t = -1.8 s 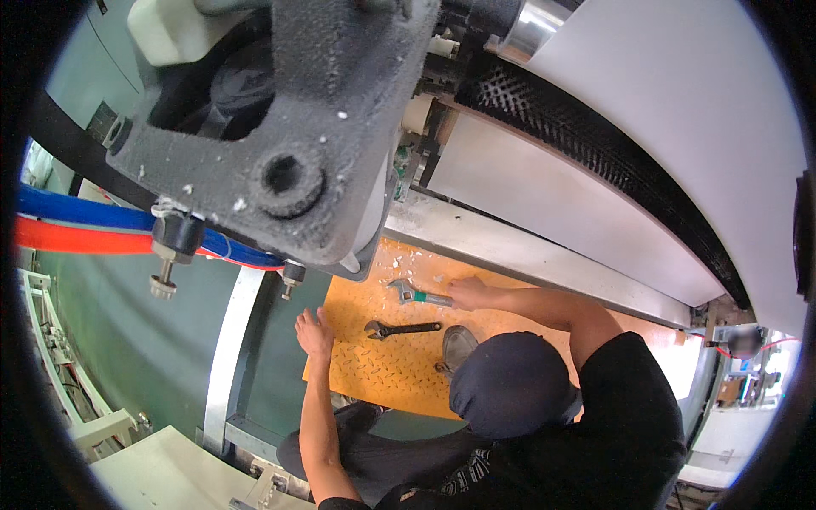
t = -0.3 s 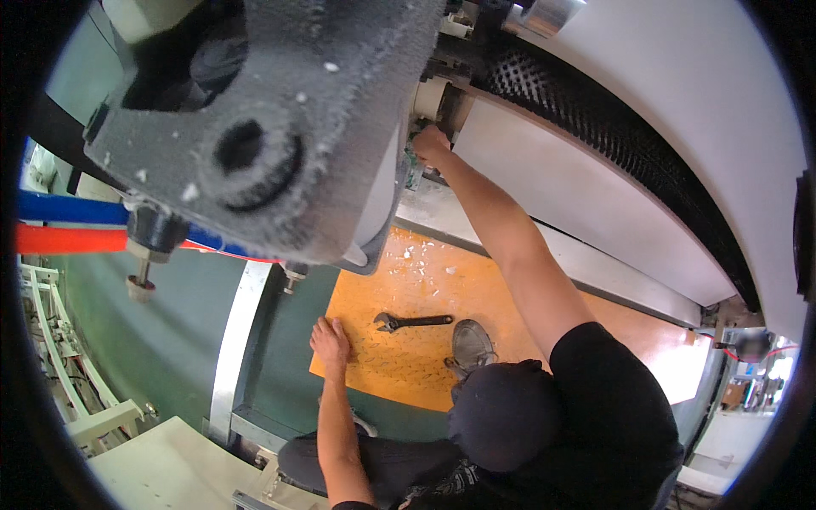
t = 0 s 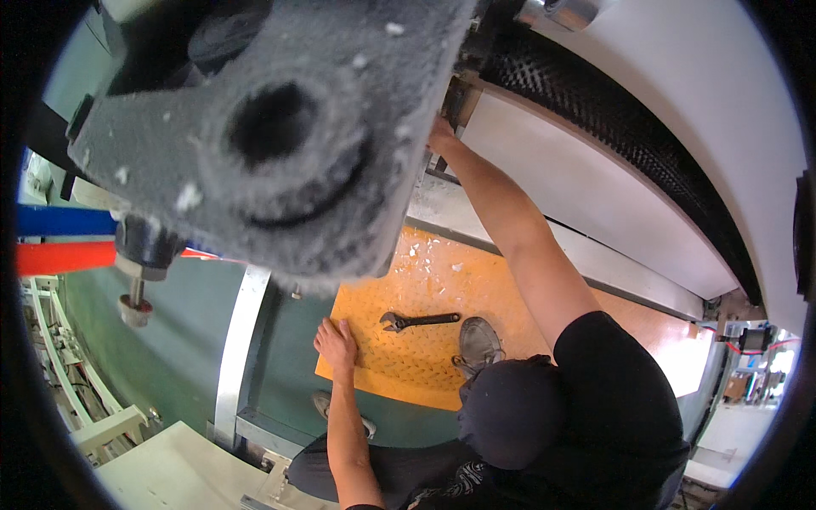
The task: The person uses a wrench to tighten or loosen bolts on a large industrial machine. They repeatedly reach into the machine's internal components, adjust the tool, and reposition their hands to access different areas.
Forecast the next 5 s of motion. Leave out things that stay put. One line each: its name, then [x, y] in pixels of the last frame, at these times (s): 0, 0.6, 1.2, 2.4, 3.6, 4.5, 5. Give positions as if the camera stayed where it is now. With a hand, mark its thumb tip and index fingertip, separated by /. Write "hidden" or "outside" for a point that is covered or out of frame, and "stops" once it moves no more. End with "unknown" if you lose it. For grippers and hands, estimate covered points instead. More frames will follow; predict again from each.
silver adjustable wrench with green handle: [418, 132] [414, 136] hidden [445, 120] [415, 141] [413, 145] [412, 147]
left hand: [342, 323]/[326, 320] [338, 328]/[322, 325] [341, 321]/[324, 318] [351, 306]/[336, 303] [340, 326]/[325, 325] [376, 300]/[367, 292] [413, 208]/[388, 197]
right hand: [417, 136]/[420, 134] [414, 142]/[420, 145] [428, 146]/[433, 146] [448, 132]/[452, 132] [422, 165]/[424, 154] [430, 153]/[430, 153] [433, 167]/[432, 163]

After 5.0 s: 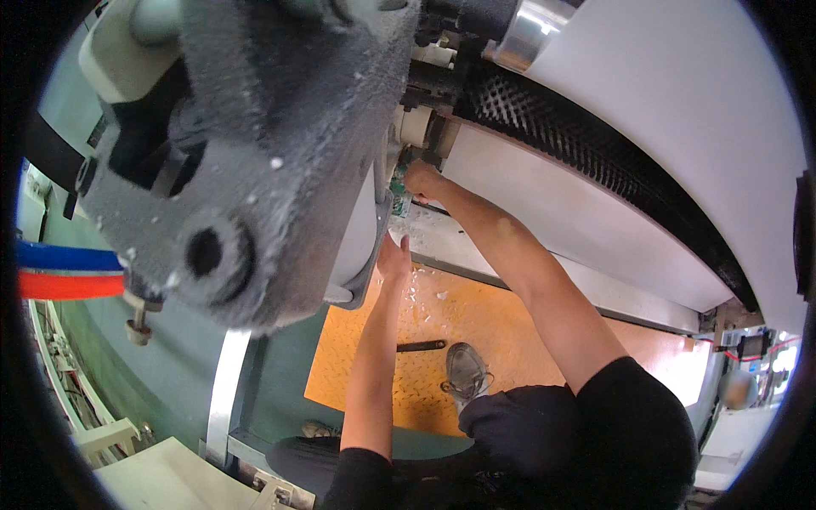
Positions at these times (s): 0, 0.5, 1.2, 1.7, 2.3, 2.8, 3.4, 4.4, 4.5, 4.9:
left hand: [404, 236]/[380, 224] [402, 214]/[379, 205] [404, 208]/[386, 200] [403, 209]/[385, 197] [406, 207]/[387, 194] [434, 302]/[427, 292] [404, 347]/[392, 339] [404, 364]/[395, 355] [417, 360]/[409, 347] [418, 352]/[408, 341]

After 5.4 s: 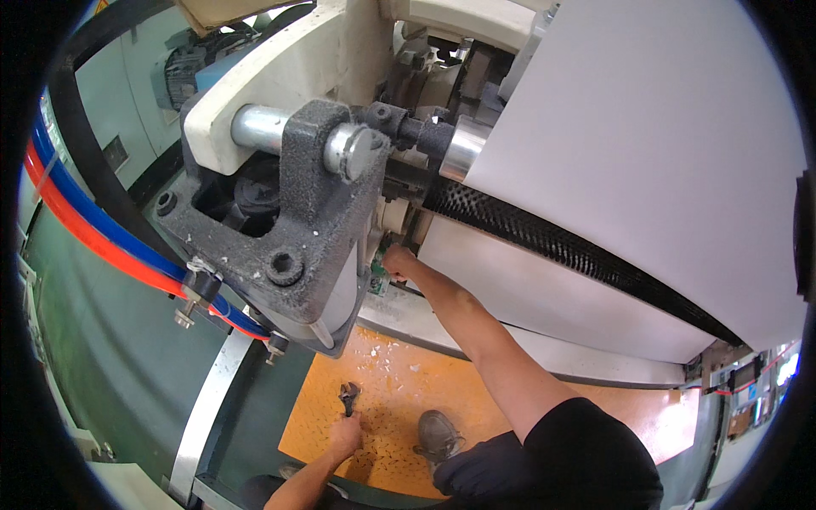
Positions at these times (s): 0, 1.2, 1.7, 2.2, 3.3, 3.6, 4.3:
silver adjustable wrench with green handle: [380, 258] [389, 255] [380, 260] hidden [389, 261] [380, 266] [361, 277]
black adjustable wrench: [348, 413] [372, 379] [383, 365] [396, 360] [391, 307] [398, 307] [356, 383]
left hand: [362, 433]/[358, 423] [380, 377]/[383, 378] [391, 356]/[391, 358] [407, 349]/[406, 350] [387, 292]/[390, 297] [393, 293]/[397, 299] [368, 369]/[363, 371]
right hand: [404, 272]/[403, 273] [411, 265]/[409, 269] [398, 272]/[399, 272] [414, 261]/[415, 261] [402, 271]/[399, 272] [407, 275]/[406, 274] [388, 292]/[387, 294]

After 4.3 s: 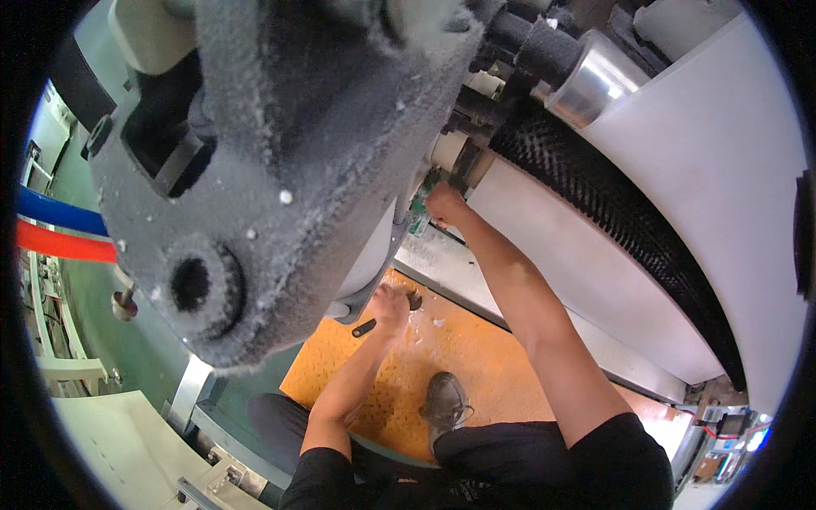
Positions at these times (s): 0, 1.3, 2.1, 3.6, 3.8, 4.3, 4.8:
silver adjustable wrench with green handle: [422, 195] [453, 180] [455, 183] [449, 183] [452, 187] [454, 179] [447, 186]
black adjustable wrench: [386, 316] [431, 293] [431, 293] [446, 243] [451, 240] [456, 233] [450, 231]
left hand: [403, 299]/[397, 299] [454, 202]/[446, 203] [450, 204]/[445, 204] [447, 230]/[450, 238] [456, 227]/[457, 233] [450, 222]/[451, 226] [442, 218]/[444, 220]
right hand: [449, 219]/[447, 222] [470, 211]/[468, 203] [476, 214]/[475, 210] [477, 204]/[473, 208] [480, 205]/[478, 206] [477, 207]/[473, 206] [472, 213]/[467, 207]

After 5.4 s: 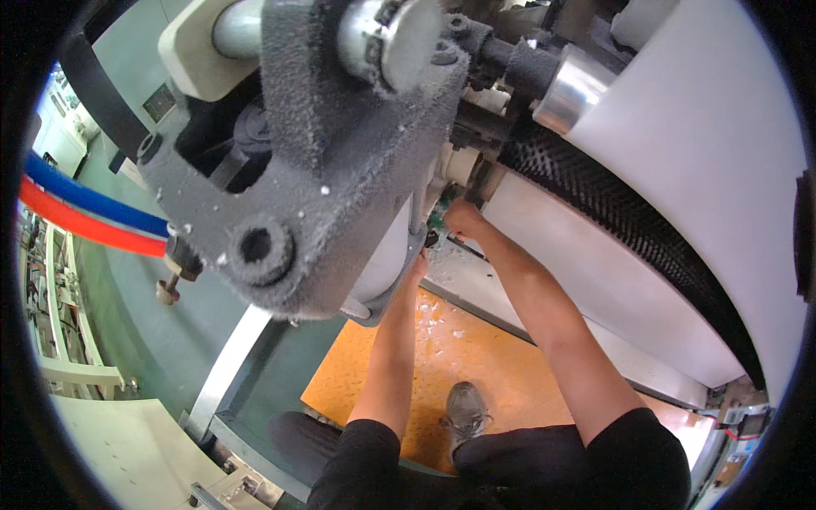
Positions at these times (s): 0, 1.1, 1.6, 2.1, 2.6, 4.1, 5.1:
silver adjustable wrench with green handle: [440, 212] [452, 204] [453, 202] [428, 206] [448, 208] [433, 205] [446, 210]
black adjustable wrench: [423, 254] [457, 249] [434, 249] [437, 263] [456, 249] [415, 261] [433, 255]
left hand: [418, 242]/[412, 242] [456, 240]/[455, 245] [447, 239]/[443, 243] [437, 253]/[438, 257] [453, 239]/[454, 244] [427, 244]/[422, 246] [422, 246]/[417, 252]
right hand: [467, 228]/[463, 229] [468, 229]/[466, 227] [486, 228]/[484, 226] [462, 227]/[458, 228] [477, 232]/[471, 226] [468, 231]/[464, 228] [459, 231]/[457, 231]

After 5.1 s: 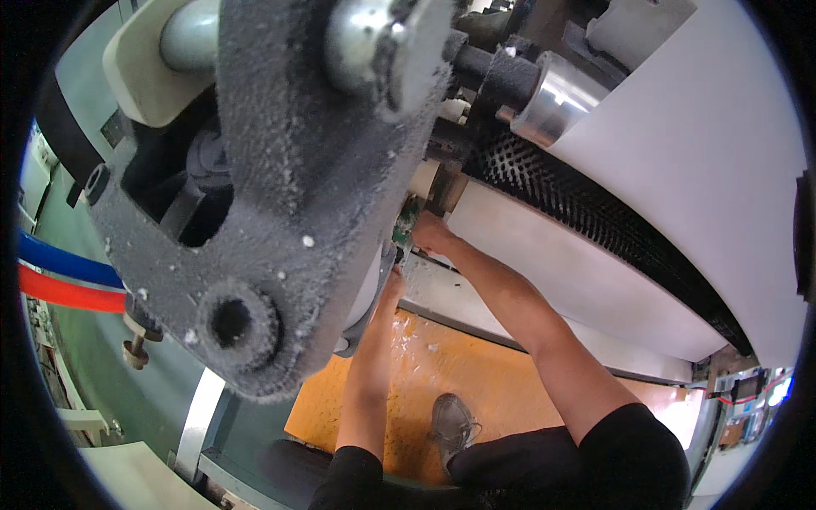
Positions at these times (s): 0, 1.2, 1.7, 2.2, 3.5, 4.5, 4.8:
silver adjustable wrench with green handle: [405, 224] [438, 373] [486, 398] [573, 492] outside outside outside
black adjustable wrench: [396, 270] [346, 413] outside outside outside outside outside
left hand: [384, 263]/[379, 269] [351, 405]/[350, 411] [314, 502]/[318, 509] outside outside outside outside
right hand: [420, 244]/[418, 244] [456, 395]/[452, 390] [499, 421]/[496, 414] [574, 505]/[576, 507] outside outside outside

